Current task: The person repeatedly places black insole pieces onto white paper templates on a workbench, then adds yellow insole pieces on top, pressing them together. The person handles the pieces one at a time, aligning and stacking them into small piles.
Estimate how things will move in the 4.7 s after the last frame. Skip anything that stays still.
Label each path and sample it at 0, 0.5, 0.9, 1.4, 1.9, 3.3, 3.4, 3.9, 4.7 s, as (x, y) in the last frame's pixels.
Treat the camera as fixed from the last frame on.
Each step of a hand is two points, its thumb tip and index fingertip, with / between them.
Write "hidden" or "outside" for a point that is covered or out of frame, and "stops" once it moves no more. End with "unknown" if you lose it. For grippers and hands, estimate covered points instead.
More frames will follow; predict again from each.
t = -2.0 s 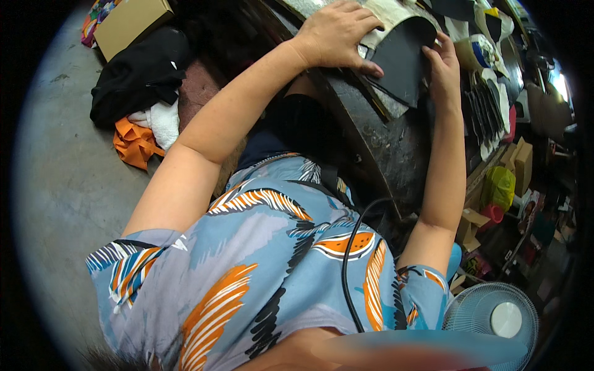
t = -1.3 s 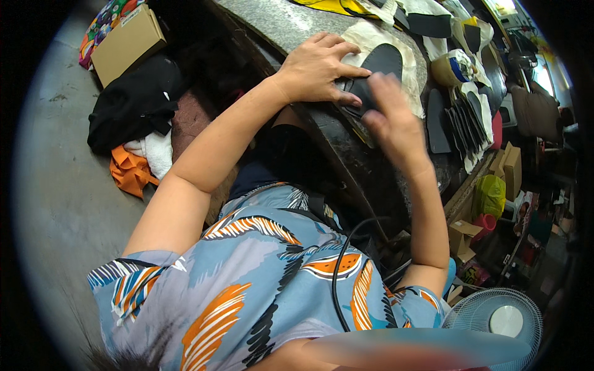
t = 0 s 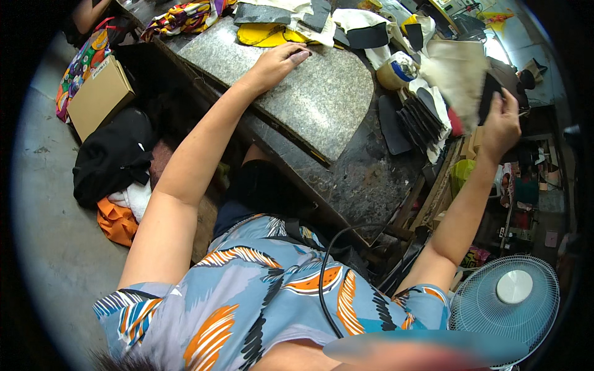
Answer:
black insole piece: (488, 96) (436, 86) (435, 111) stops
white template with dark strip: (457, 79) (427, 77) (426, 92) stops
white template with dark strip: (363, 27) (363, 27) (359, 24) (364, 12) (308, 91) (322, 93) (327, 92) (298, 98) (309, 96)
left hand: (308, 55)/(307, 49) (316, 69)/(310, 58) (316, 79)/(314, 51) (328, 53)/(327, 30) (301, 40)/(297, 30) (321, 131)/(329, 106) (323, 133)/(329, 107) (276, 88)/(270, 70) (268, 100)/(267, 90)
right hand: (496, 93)/(501, 88) (431, 86)/(439, 79) (367, 24)/(403, 14) (386, 29)/(432, 19) (343, 117)/(337, 94) (355, 106)/(362, 101) (365, 100)/(368, 95) (320, 126)/(325, 94) (307, 138)/(308, 109)

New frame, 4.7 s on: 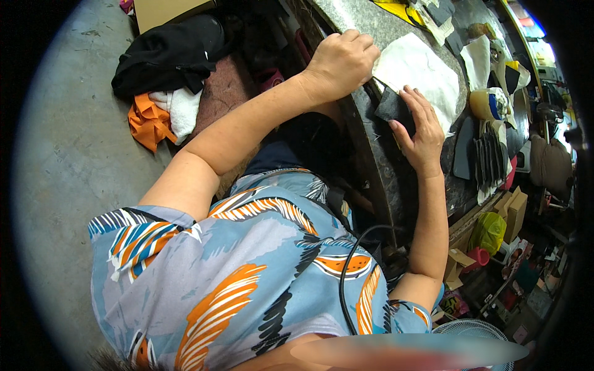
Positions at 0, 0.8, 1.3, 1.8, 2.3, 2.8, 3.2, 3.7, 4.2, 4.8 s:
black and yellow insole piece: hidden hidden hidden (425, 13) (427, 6) (455, 65) (478, 124) (456, 169) (396, 183) (468, 137)
left hand: (368, 64)/(372, 53) (393, 55)/(399, 42) (390, 27)/(393, 15) (386, 12)/(391, 6) (411, 27)/(415, 5) (403, 53)/(413, 36) (390, 78)/(402, 57) (436, 92)/(451, 75) (381, 109)/(397, 104) (366, 31)/(386, 14)
right hand: (390, 119)/(404, 92) (391, 122)/(412, 88) (428, 41)/(431, 22) (431, 10)/outside (416, 17)/outside (455, 72)/(452, 66) (482, 125)/(488, 115) (456, 155)/(467, 113) (387, 155)/(381, 108) (479, 134)/(478, 121)

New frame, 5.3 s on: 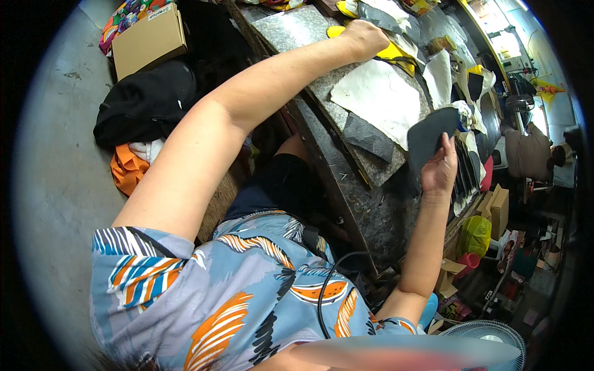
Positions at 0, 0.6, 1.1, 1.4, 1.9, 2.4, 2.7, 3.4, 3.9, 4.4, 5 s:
black and yellow insole piece: (431, 134) (421, 144) (416, 161) stops
black and yellow insole piece: hidden hidden (401, 58) (405, 60) (438, 109) (426, 115) (423, 130) (432, 106) (427, 64) (404, 59) (409, 64)
black and yellow insole piece: hidden hidden hidden hidden hidden hidden hidden hidden hidden (387, 34) (395, 70)
left hand: (373, 44)/(373, 42) (380, 51)/(378, 47) (378, 61)/(386, 50) (379, 62)/(386, 42) (383, 75)/(388, 61) (364, 108)/(377, 91) (359, 111)/(368, 95) (355, 54)/(359, 40) (375, 50)/(374, 50) (382, 21)/(387, 15) (395, 21)/(397, 16)
right hand: (446, 135)/(443, 123) (436, 151)/(432, 131) (403, 88)/(412, 71) (410, 70)/(411, 56) (450, 121)/(449, 115) (440, 127)/(440, 122) (431, 132)/(435, 119) (442, 104)/(444, 96) (436, 62)/(452, 64) (399, 63)/(413, 45) (449, 53)/(419, 44)

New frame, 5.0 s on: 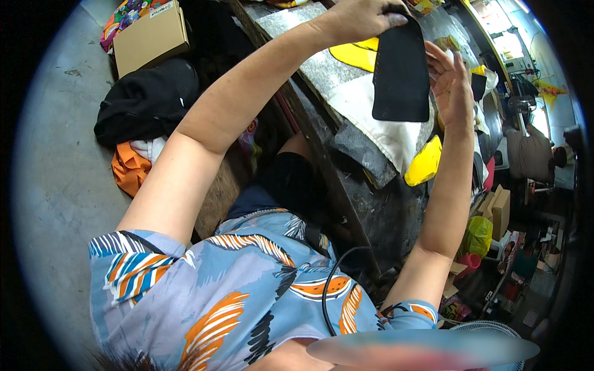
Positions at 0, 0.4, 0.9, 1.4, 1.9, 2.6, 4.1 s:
black and yellow insole piece: (414, 64) (418, 67) (424, 73) stops
black and yellow insole piece: (401, 70) (402, 106) (456, 135) (399, 120) (432, 125) (454, 178) (421, 184)
left hand: (403, 21)/(404, 16) (403, 50)/(406, 39) (366, 113)/(377, 99) (358, 122)/(374, 100) (358, 126)/(381, 96) (457, 122)/(470, 106) (471, 116)/(469, 101)
right hand: (454, 55)/(425, 44) (425, 82)/(417, 74) (466, 126)/(468, 120) (417, 103)/(417, 97) (444, 118)/(446, 111) (443, 180)/(451, 166) (447, 130)/(466, 121)

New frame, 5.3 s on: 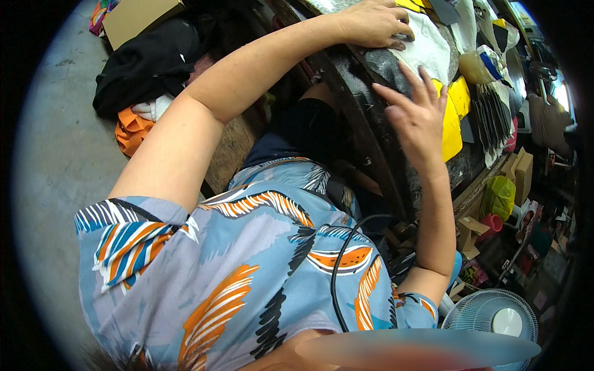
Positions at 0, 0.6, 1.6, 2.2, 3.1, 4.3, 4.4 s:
black and yellow insole piece: (449, 128) (449, 128) (449, 128) (449, 128) (440, 114) (427, 71) (430, 73)
left hand: (400, 48)/(409, 37) (397, 47)/(407, 36) (399, 48)/(409, 36) (399, 46)/(410, 34) (390, 27)/(399, 22) (389, 54)/(390, 42) (390, 55)/(392, 42)
right hand: (380, 106)/(378, 87) (397, 98)/(405, 80) (403, 83)/(409, 80) (489, 63)/(501, 63) (432, 132)/(455, 97) (445, 67)/(442, 62) (447, 69)/(445, 63)

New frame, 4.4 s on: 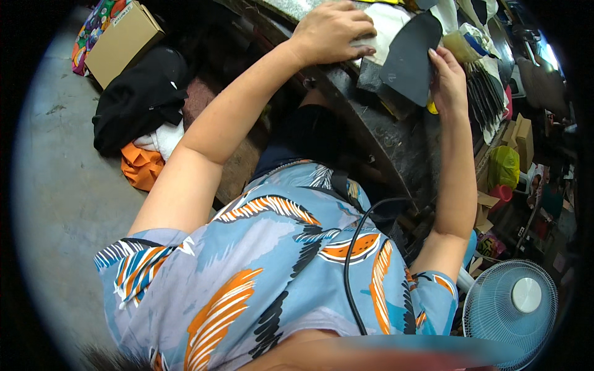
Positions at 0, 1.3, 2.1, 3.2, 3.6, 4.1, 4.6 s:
black and yellow insole piece: (411, 59) (402, 69) (401, 71) (400, 77) (397, 78) (395, 76) (390, 69)
left hand: (370, 48)/(370, 34) (370, 57)/(375, 34) (370, 58)/(376, 34) (376, 79)/(376, 32) (376, 78)/(383, 33) (370, 78)/(390, 46) (375, 39)/(381, 18)
right hand: (430, 50)/(427, 45) (429, 60)/(427, 55) (428, 63)/(426, 57) (424, 66)/(428, 74) (419, 67)/(427, 73) (450, 76)/(453, 66) (417, 57)/(419, 52)

